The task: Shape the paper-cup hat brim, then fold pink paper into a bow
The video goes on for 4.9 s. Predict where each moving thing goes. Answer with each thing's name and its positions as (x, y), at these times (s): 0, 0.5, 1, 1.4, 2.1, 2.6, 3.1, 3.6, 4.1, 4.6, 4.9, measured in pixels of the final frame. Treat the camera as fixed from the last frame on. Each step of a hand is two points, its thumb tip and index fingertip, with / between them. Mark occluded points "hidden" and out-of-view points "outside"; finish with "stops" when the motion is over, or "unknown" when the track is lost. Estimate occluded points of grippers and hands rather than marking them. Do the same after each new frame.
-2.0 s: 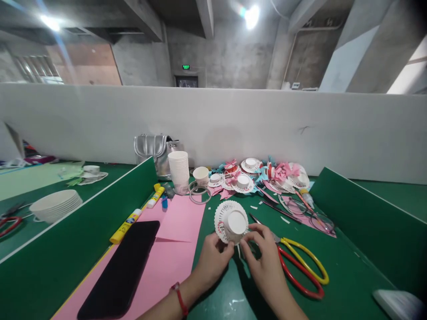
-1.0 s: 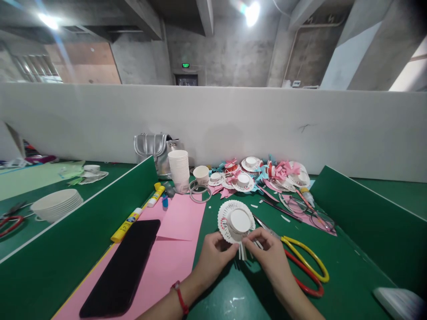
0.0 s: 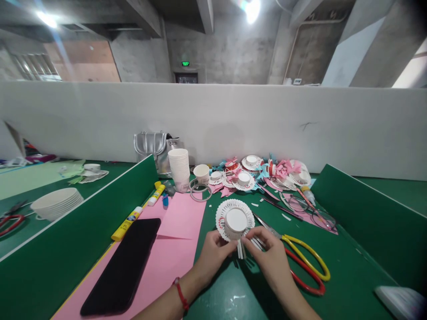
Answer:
white paper-cup hat with woven brim: (236, 220) (230, 217) (229, 216) (225, 218) (224, 218) (231, 222) (233, 223) (235, 222) (235, 222) (234, 221) (232, 221)
left hand: (243, 242)/(238, 247) (237, 238)/(234, 242) (238, 236)/(234, 243) (236, 234)/(233, 244) (235, 235)/(230, 245) (239, 242)/(239, 236) (241, 245)/(239, 248) (242, 244)/(240, 244) (239, 244)/(241, 238) (244, 243)/(242, 234) (243, 243)/(241, 238)
right hand: (243, 237)/(247, 241) (242, 238)/(243, 240) (237, 242)/(237, 244) (238, 249)/(237, 241) (241, 246)/(237, 247) (245, 241)/(242, 244) (242, 240)/(244, 247) (242, 240)/(246, 246) (242, 240)/(246, 245) (244, 237)/(247, 238) (242, 236)/(242, 239)

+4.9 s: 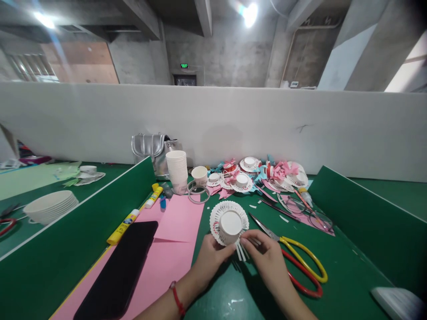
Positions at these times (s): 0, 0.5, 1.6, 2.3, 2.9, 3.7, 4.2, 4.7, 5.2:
left hand: (241, 245)/(239, 241) (241, 245)/(238, 244) (233, 243)/(230, 245) (232, 239)/(229, 242) (233, 239)/(230, 243) (238, 247)/(238, 242) (241, 246)/(242, 242) (239, 244)/(236, 247) (234, 243)/(233, 240)
right hand: (240, 238)/(240, 241) (242, 239)/(243, 241) (236, 250)/(233, 253) (243, 250)/(235, 251) (238, 249)/(234, 249) (241, 242)/(240, 247) (241, 242)/(245, 245) (241, 241)/(246, 237) (238, 244)/(236, 247)

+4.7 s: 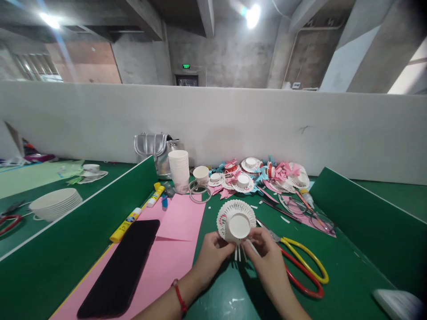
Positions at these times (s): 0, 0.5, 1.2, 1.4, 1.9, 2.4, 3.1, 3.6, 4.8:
white paper-cup hat with woven brim: (238, 223) (232, 220) (228, 220) (226, 219) (228, 220) (234, 224) (236, 222) stops
left hand: (240, 244)/(237, 246) (235, 242)/(234, 240) (236, 239)/(233, 241) (234, 235)/(233, 233) (237, 237)/(237, 232) (239, 241)/(240, 239) (243, 245)/(242, 239) (242, 246)/(241, 239) (242, 243)/(240, 242)
right hand: (243, 241)/(247, 237) (239, 244)/(237, 246) (238, 254)/(236, 247) (243, 252)/(234, 250) (242, 249)/(237, 248) (241, 243)/(241, 248) (242, 241)/(248, 245) stops

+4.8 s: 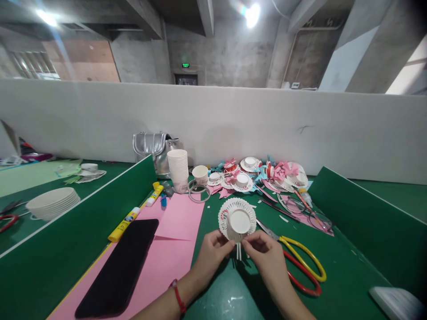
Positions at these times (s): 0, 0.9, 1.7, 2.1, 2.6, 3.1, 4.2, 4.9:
white paper-cup hat with woven brim: (238, 220) (236, 220) (234, 221) (234, 222) (234, 222) (230, 219) stops
left hand: (240, 242)/(238, 241) (240, 239)/(239, 233) (238, 242)/(234, 248) (242, 244)/(240, 238) (242, 244)/(241, 239) (238, 241)/(233, 242) (236, 240)/(232, 242) (235, 238)/(230, 244)
right hand: (240, 242)/(245, 245) (242, 239)/(243, 239) (238, 240)/(241, 248) (238, 242)/(242, 244) (241, 239)/(245, 241) (236, 246)/(239, 233) (235, 247)/(237, 250) (236, 249)/(238, 250)

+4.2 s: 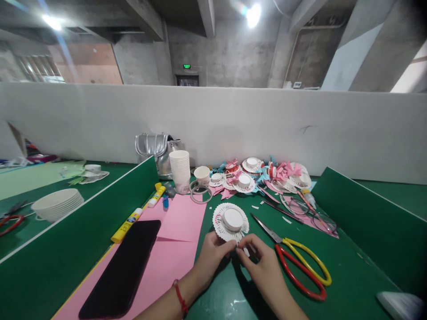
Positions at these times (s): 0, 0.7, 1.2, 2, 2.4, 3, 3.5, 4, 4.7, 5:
white paper-cup hat with woven brim: (231, 221) (231, 221) (231, 221) (229, 221) (234, 224) (236, 225) (236, 224) (236, 223) (240, 222) (240, 222)
left hand: (238, 242)/(235, 244) (238, 240)/(233, 246) (237, 243)/(236, 243) (237, 240)/(236, 239) (240, 245)/(239, 244) (246, 247)/(243, 247) (248, 249)/(246, 239) (245, 247)/(243, 245) (240, 241)/(238, 244) (242, 243)/(241, 242)
right hand: (238, 249)/(240, 252) (239, 251)/(241, 252) (238, 253)/(240, 254) (245, 250)/(239, 252) (249, 239)/(247, 246) (244, 238)/(247, 245) (245, 240)/(246, 244) (244, 241)/(248, 242) (244, 240)/(251, 237) (243, 241)/(251, 236)

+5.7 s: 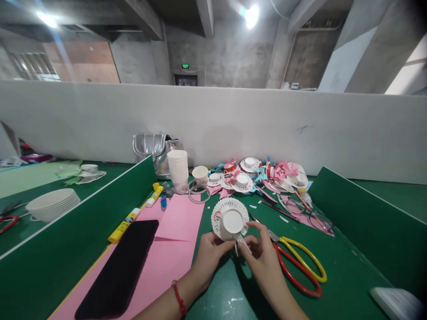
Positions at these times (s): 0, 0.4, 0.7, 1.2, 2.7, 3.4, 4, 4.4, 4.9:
left hand: (238, 241)/(239, 231) (236, 240)/(236, 230) (236, 239)/(233, 243) (233, 235)/(233, 236) (239, 241)/(240, 237) (239, 243)/(239, 244) (243, 248)/(239, 245) (243, 246)/(241, 248) (239, 244)/(237, 239)
right hand: (239, 241)/(247, 226) (237, 243)/(235, 245) (235, 245)/(237, 247) (237, 252)/(233, 243) (245, 242)/(240, 244) (241, 237)/(242, 243) (239, 239)/(241, 244) (243, 236)/(245, 241) (240, 240)/(244, 241)

